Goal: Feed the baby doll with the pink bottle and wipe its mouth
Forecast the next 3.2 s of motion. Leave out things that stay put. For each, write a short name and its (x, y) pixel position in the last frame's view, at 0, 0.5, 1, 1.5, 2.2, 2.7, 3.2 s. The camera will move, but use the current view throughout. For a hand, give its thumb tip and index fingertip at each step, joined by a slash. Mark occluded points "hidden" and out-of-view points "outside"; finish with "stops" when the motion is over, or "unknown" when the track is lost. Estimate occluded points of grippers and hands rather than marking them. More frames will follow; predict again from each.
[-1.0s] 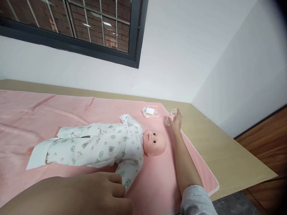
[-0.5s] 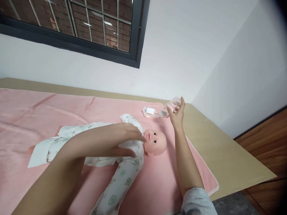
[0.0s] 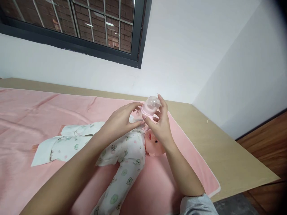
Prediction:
pink baby bottle: (143, 115) (136, 115) (107, 103) (99, 107) (94, 112) (95, 112) (98, 114)
clear bottle cap: (153, 103) (152, 108) (176, 110) (169, 124) stops
left hand: (145, 121)/(146, 107) (138, 121)/(143, 105) (109, 108)/(109, 97) (106, 110)/(97, 101) (100, 113)/(92, 108) (96, 118)/(90, 105) (109, 95)/(89, 80)
right hand: (145, 116)/(159, 95) (148, 116)/(162, 95) (172, 111)/(179, 104) (166, 122)/(171, 118) (170, 119)/(174, 119) (171, 120)/(174, 119) (176, 118)/(174, 117)

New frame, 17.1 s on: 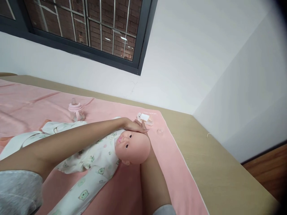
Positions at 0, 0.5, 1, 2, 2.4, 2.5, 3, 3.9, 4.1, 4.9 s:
baby doll in white pajamas: (87, 152) (90, 153) (94, 154) (85, 138) stops
white folded wipe: (145, 117) (145, 117) (145, 117) (128, 122) (126, 125) (126, 124) (121, 121) (123, 148) (123, 148) (124, 144)

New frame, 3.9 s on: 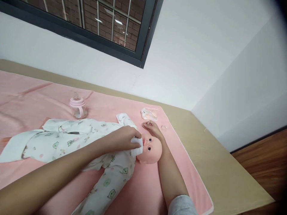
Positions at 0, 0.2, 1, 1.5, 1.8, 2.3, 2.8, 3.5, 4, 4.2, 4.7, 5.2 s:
white folded wipe: (137, 146) (137, 146) (137, 141) (138, 138) (140, 137) (141, 135) (143, 138) (141, 136) (141, 143) (141, 143) (140, 142) (139, 139)
left hand: (135, 144)/(130, 143) (136, 143)/(130, 142) (135, 140)/(132, 141) (137, 137)/(135, 141) (138, 136)/(141, 139) (137, 134)/(143, 137) (138, 138)/(145, 142) (138, 135)/(143, 139) (136, 143)/(133, 148) (138, 143)/(133, 146) (136, 142)/(135, 145) (137, 138)/(137, 142)

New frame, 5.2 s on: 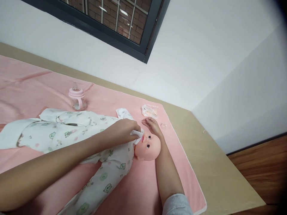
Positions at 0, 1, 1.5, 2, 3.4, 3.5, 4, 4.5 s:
white folded wipe: (138, 135) (142, 130) (141, 128) (142, 135) (138, 135) (138, 136) (133, 115) (126, 114)
left hand: (136, 134)/(136, 138) (136, 130)/(143, 133) (134, 128)/(142, 133) (134, 134)/(141, 141) (134, 133)/(140, 139) (135, 134)/(140, 140) (131, 118)/(135, 119) (124, 113)/(129, 114)
right hand: (146, 119)/(146, 120) (147, 119)/(147, 120) (147, 119)/(147, 119) (147, 120)/(147, 120) (147, 120)/(146, 120) (147, 120)/(146, 120) (152, 113)/(148, 116) (135, 119)/(128, 122)

